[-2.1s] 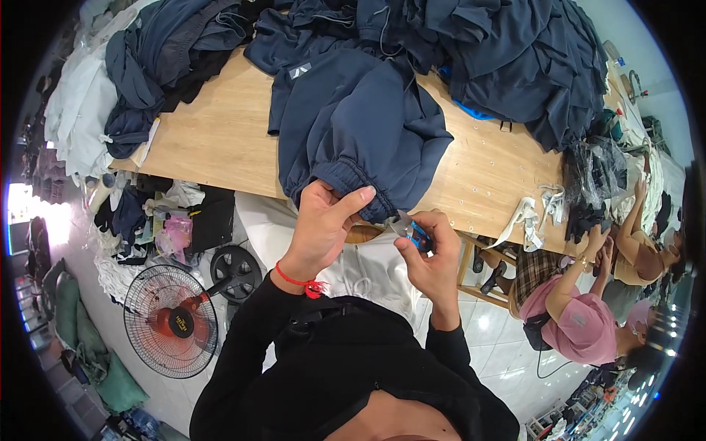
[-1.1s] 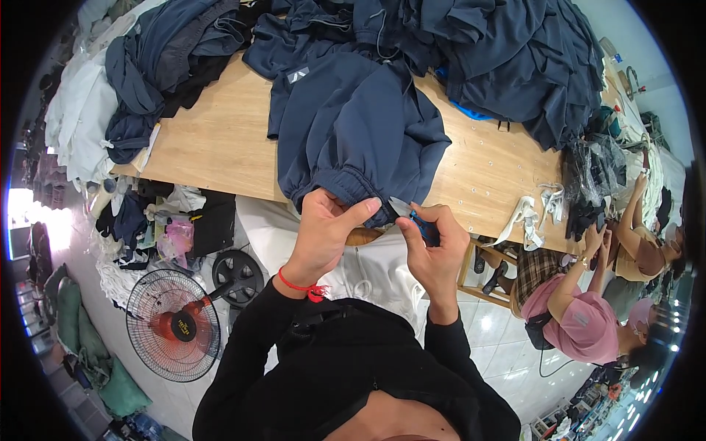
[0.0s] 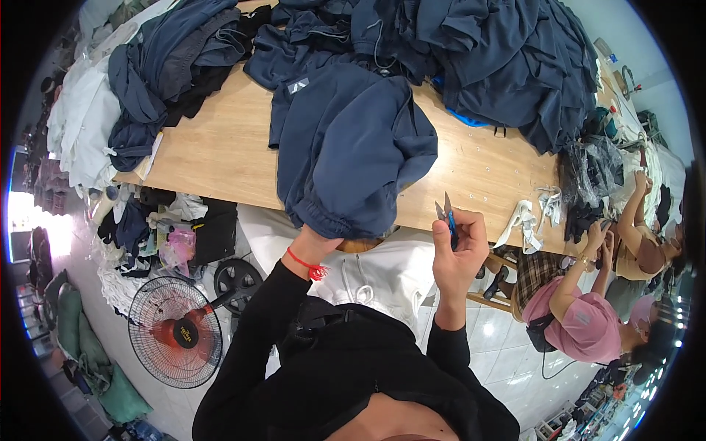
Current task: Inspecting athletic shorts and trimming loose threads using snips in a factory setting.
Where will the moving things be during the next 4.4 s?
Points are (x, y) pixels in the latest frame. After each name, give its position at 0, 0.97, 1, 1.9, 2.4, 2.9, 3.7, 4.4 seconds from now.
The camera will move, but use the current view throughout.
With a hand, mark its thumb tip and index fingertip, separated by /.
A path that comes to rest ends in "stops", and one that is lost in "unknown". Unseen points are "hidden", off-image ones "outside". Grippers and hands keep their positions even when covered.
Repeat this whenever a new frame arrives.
navy athletic shorts: (359, 157) (350, 173) (350, 174) (344, 170) (345, 197) (340, 212) (314, 174) (343, 149)
blue thread snips: (449, 218) (441, 210) (439, 211) (458, 214) (437, 211) (430, 234) (479, 184) (492, 180)
left hand: (329, 195)/(352, 180) (316, 211)/(345, 187) (316, 212)/(345, 187) (273, 187)/(298, 162) (280, 199)/(317, 178) (292, 203)/(331, 184) (258, 184)/(306, 146) (322, 177)/(320, 164)
right hand: (432, 219)/(446, 217) (415, 190)/(421, 187) (415, 191)/(421, 189) (450, 208)/(447, 210) (424, 201)/(421, 198) (400, 220)/(406, 207) (471, 183)/(482, 182) (489, 186)/(499, 180)

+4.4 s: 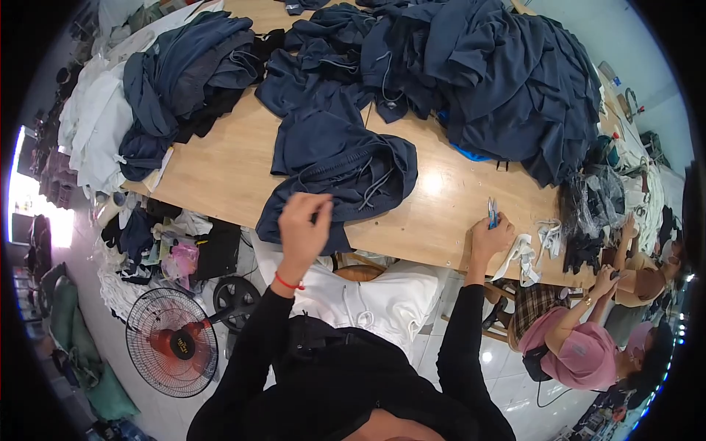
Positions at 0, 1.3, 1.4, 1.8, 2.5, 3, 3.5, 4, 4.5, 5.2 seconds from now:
navy athletic shorts: (347, 182) (388, 185) (380, 202) (368, 217) (370, 214) (375, 208) (373, 208) (375, 212) (376, 223) (378, 208)
left hand: (326, 208)/(325, 196) (229, 156)/(237, 173) (245, 194)/(241, 206) (251, 216)/(246, 225) (246, 211)/(246, 223) (254, 190)/(264, 181) (250, 192)/(268, 188) (255, 198)/(295, 190) (238, 194)/(246, 220) (261, 192)/(286, 192)
right hand: (490, 219)/(500, 213) (554, 217)/(545, 208) (534, 234)/(524, 239) (518, 242)/(510, 248) (512, 241)/(504, 242) (515, 236)/(477, 210) (519, 235)/(485, 211) (508, 229)/(485, 213) (513, 242)/(493, 234) (499, 233)/(446, 205)

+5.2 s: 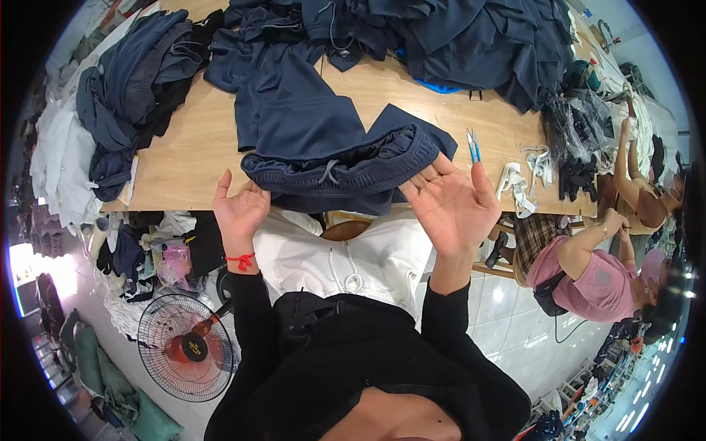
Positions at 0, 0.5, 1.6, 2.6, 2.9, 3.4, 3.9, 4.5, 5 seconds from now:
navy athletic shorts: (344, 157) (338, 176) (350, 164) (337, 168) (339, 170) (340, 171) (339, 164) stops
blue thread snips: (473, 148) (473, 148) (473, 148) (473, 148) (473, 148) (473, 148) (464, 152) (360, 224) (343, 228)
left hand: (226, 171)/(251, 165) (219, 198)/(221, 207) (292, 173)/(288, 168) (342, 216)/(347, 199) (345, 222)/(352, 206) (334, 220)/(343, 209) (331, 220)/(320, 191) (336, 231)/(319, 198) (337, 233)/(320, 201)
right hand: (481, 160)/(414, 138) (491, 173)/(477, 186) (429, 150)/(423, 159) (354, 214)/(356, 204) (382, 200)/(388, 197) (467, 148)/(469, 147) (474, 157)/(475, 157) (377, 233)/(396, 216) (371, 238)/(388, 222)

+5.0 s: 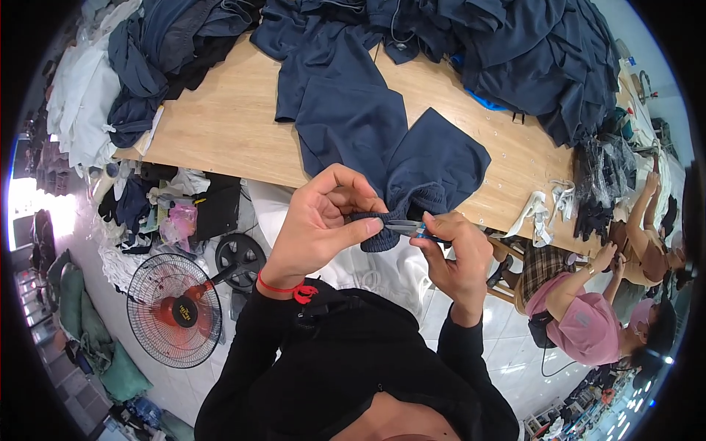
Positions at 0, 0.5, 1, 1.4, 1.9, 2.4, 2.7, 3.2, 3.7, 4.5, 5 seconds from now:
navy athletic shorts: (392, 158) (391, 160) (386, 161) (397, 156) (387, 183) (389, 169) (383, 118) (385, 147) (386, 148) (398, 126) (405, 143)
blue thread snips: (415, 229) (416, 230) (512, 177) (517, 168) stops
left hand: (377, 227)/(366, 191) (377, 227)/(367, 191) (372, 231)/(357, 186) (375, 229)/(371, 200) (316, 198)/(301, 210) (293, 175)/(292, 155) (226, 92)/(176, 77) (343, 220)/(352, 193) (368, 236)/(378, 205) (325, 154)/(330, 135) (293, 150)/(296, 146)
right hand: (406, 239)/(428, 227) (405, 237)/(428, 222) (506, 172)/(516, 172) (419, 222)/(424, 188) (482, 223)/(505, 242) (486, 195)/(505, 192) (535, 148)/(559, 127) (417, 226)/(424, 219) (378, 245)/(393, 211) (477, 170)/(487, 164) (491, 195)/(494, 190)

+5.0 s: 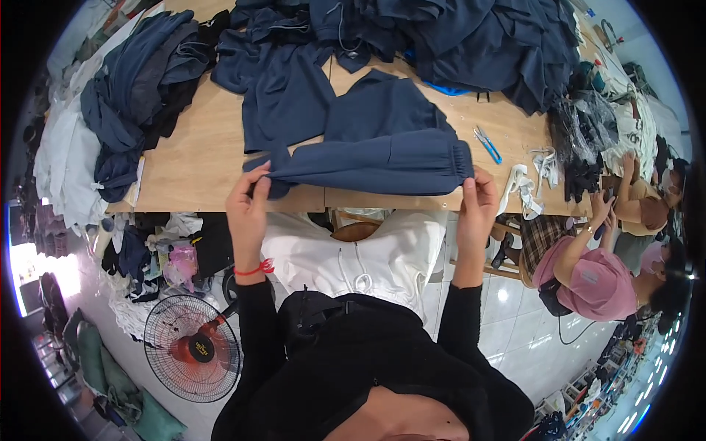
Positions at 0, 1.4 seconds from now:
navy athletic shorts: (370, 149) (333, 157)
left hand: (267, 178)/(270, 173) (203, 207)/(198, 177)
right hand: (466, 180)/(468, 174) (529, 138)/(531, 134)

